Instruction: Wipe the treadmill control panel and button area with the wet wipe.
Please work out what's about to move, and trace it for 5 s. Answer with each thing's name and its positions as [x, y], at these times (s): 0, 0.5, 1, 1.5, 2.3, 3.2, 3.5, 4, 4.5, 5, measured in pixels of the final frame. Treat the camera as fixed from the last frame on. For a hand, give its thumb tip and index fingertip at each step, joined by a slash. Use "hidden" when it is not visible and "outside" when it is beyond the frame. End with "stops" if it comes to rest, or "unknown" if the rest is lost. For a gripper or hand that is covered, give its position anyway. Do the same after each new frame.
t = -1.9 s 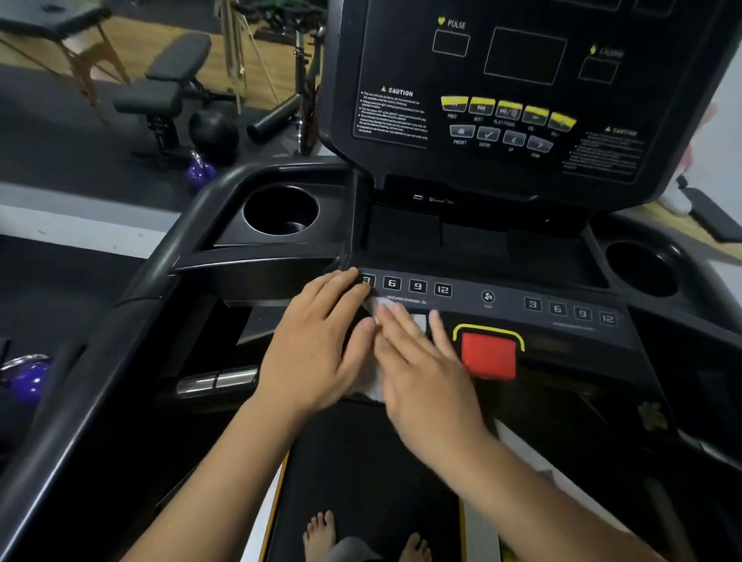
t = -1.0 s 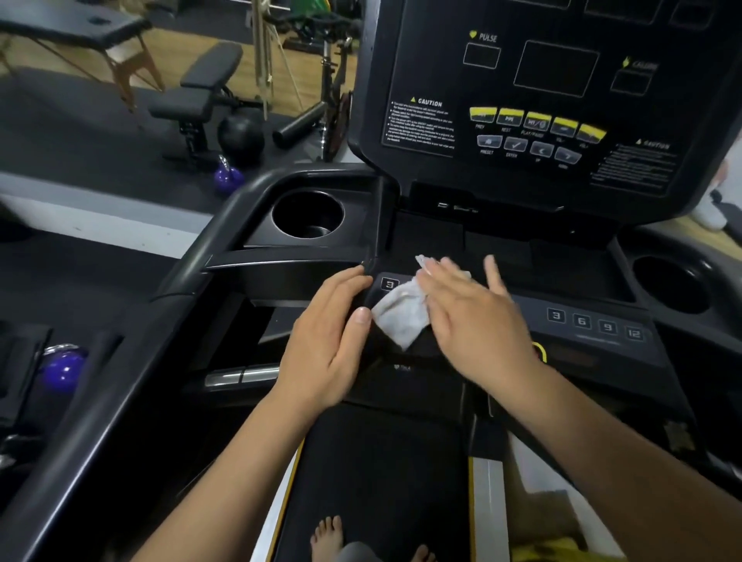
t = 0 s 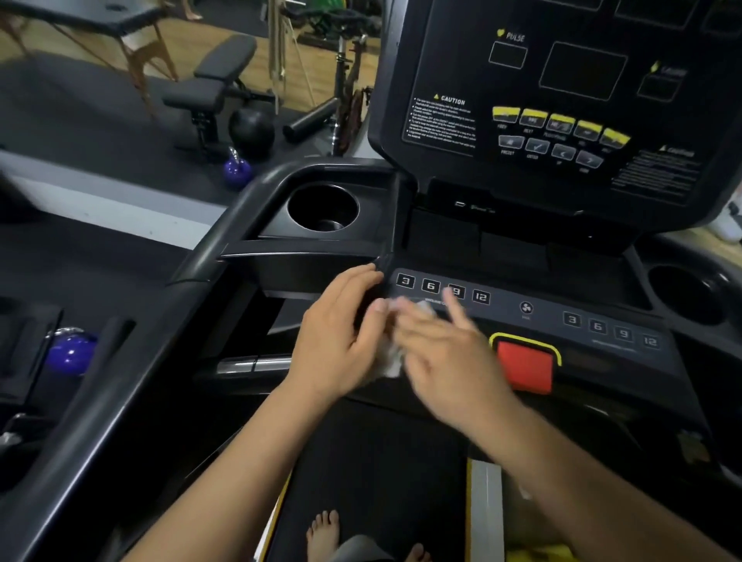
white wet wipe: [398, 334] [414, 295] [384, 291] [378, 311] [369, 344] [475, 300] [520, 291] [516, 345] [614, 318] [576, 357]
left hand: [378, 299]/[381, 276] [337, 274]/[359, 266] [311, 271]/[341, 265] [300, 273]/[332, 259] [341, 287]/[346, 272] [393, 319]/[398, 299] [407, 317]/[420, 297] [486, 311]/[494, 293] [526, 329]/[500, 296] [538, 352]/[506, 299]
right hand: [416, 354]/[389, 339] [434, 294]/[426, 280] [391, 302]/[382, 283] [325, 342]/[349, 344] [373, 356]/[374, 358] [497, 326]/[475, 314] [543, 319]/[519, 307] [528, 362]/[502, 355] [634, 343]/[612, 319] [590, 382]/[562, 361]

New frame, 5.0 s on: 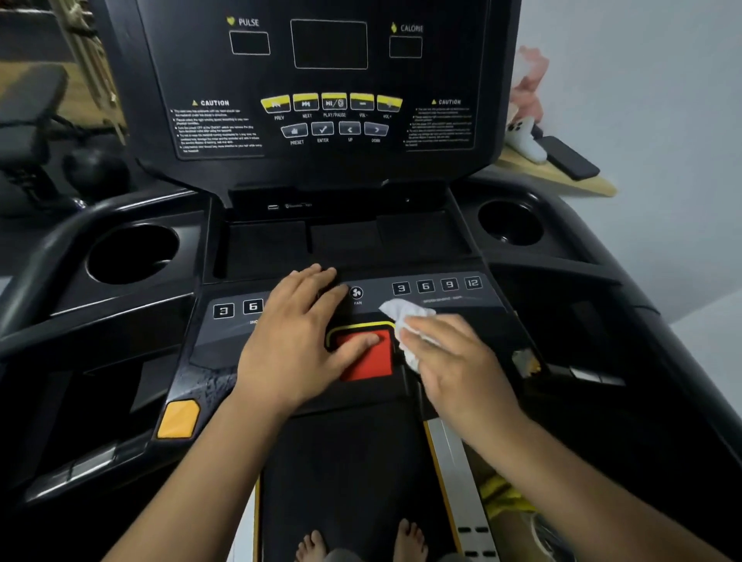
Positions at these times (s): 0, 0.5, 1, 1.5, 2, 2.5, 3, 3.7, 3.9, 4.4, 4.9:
white wet wipe: [408, 326] [417, 278] [412, 299] [429, 314] [474, 280] [438, 288] [506, 324] [485, 280] [487, 284] [453, 220] [454, 220]
left hand: [373, 334]/[339, 290] [384, 356]/[366, 294] [377, 332]/[370, 288] [370, 322]/[371, 286] [373, 323]/[374, 287] [371, 323]/[373, 286] [391, 317]/[381, 297] [454, 308]/[445, 298] [452, 310]/[448, 296] [452, 314]/[451, 289] [463, 307]/[460, 296]
right hand: [421, 346]/[401, 332] [433, 291]/[417, 279] [426, 314]/[413, 302] [446, 338]/[427, 321] [492, 309]/[479, 286] [452, 319]/[434, 296] [507, 335]/[503, 315] [480, 286]/[492, 255] [476, 305]/[490, 270] [448, 234]/[437, 224] [456, 233]/[449, 243]

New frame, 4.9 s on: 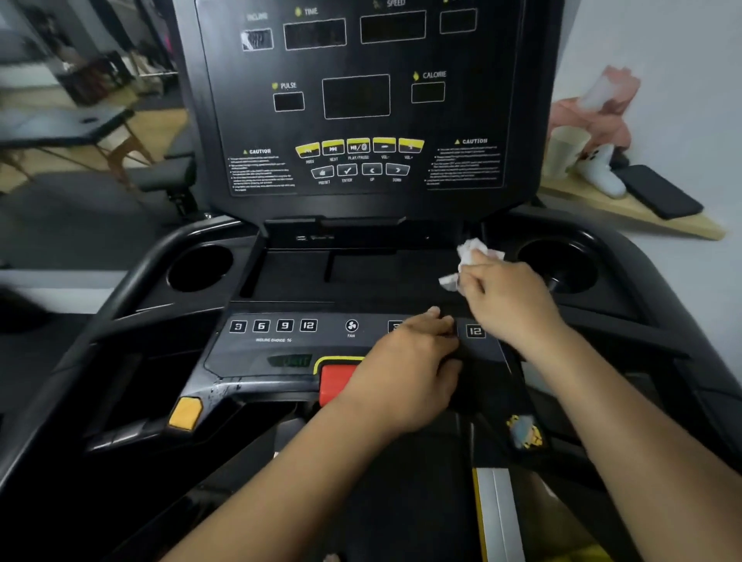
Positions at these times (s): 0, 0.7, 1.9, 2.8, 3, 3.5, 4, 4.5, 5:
white wet wipe: [468, 262] [403, 300] [405, 284] [436, 250] [444, 254] [377, 292] [275, 263] [296, 285] [428, 284]
left hand: [452, 356]/[457, 344] [384, 337]/[394, 321] [431, 302]/[425, 280] [459, 286]/[444, 255] [453, 282]/[437, 268] [379, 313]/[374, 296] [294, 303]/[277, 258] [304, 296]/[302, 295] [431, 303]/[442, 285]
right hand: [466, 276]/[465, 285] [397, 329]/[392, 282] [430, 306]/[431, 280] [450, 259]/[451, 260] [451, 263]/[451, 270] [379, 299]/[370, 291] [279, 275]/[296, 265] [297, 289]/[307, 294] [433, 285]/[434, 289]

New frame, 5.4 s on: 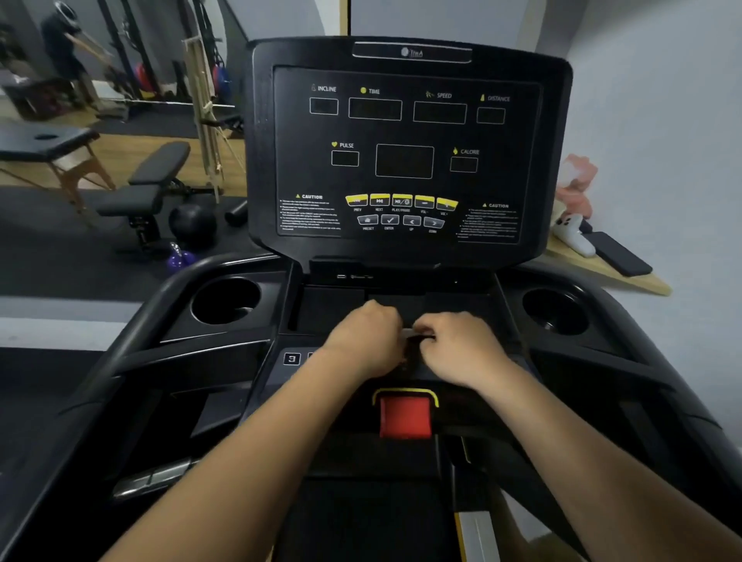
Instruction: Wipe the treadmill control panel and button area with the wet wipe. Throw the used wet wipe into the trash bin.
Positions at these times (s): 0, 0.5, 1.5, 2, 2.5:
white wet wipe: [410, 333] [302, 316] hidden hidden hidden
left hand: [402, 332]/[392, 333] [288, 294]/[289, 316] unknown
right hand: [426, 338]/[410, 327] [291, 324]/[287, 317] unknown

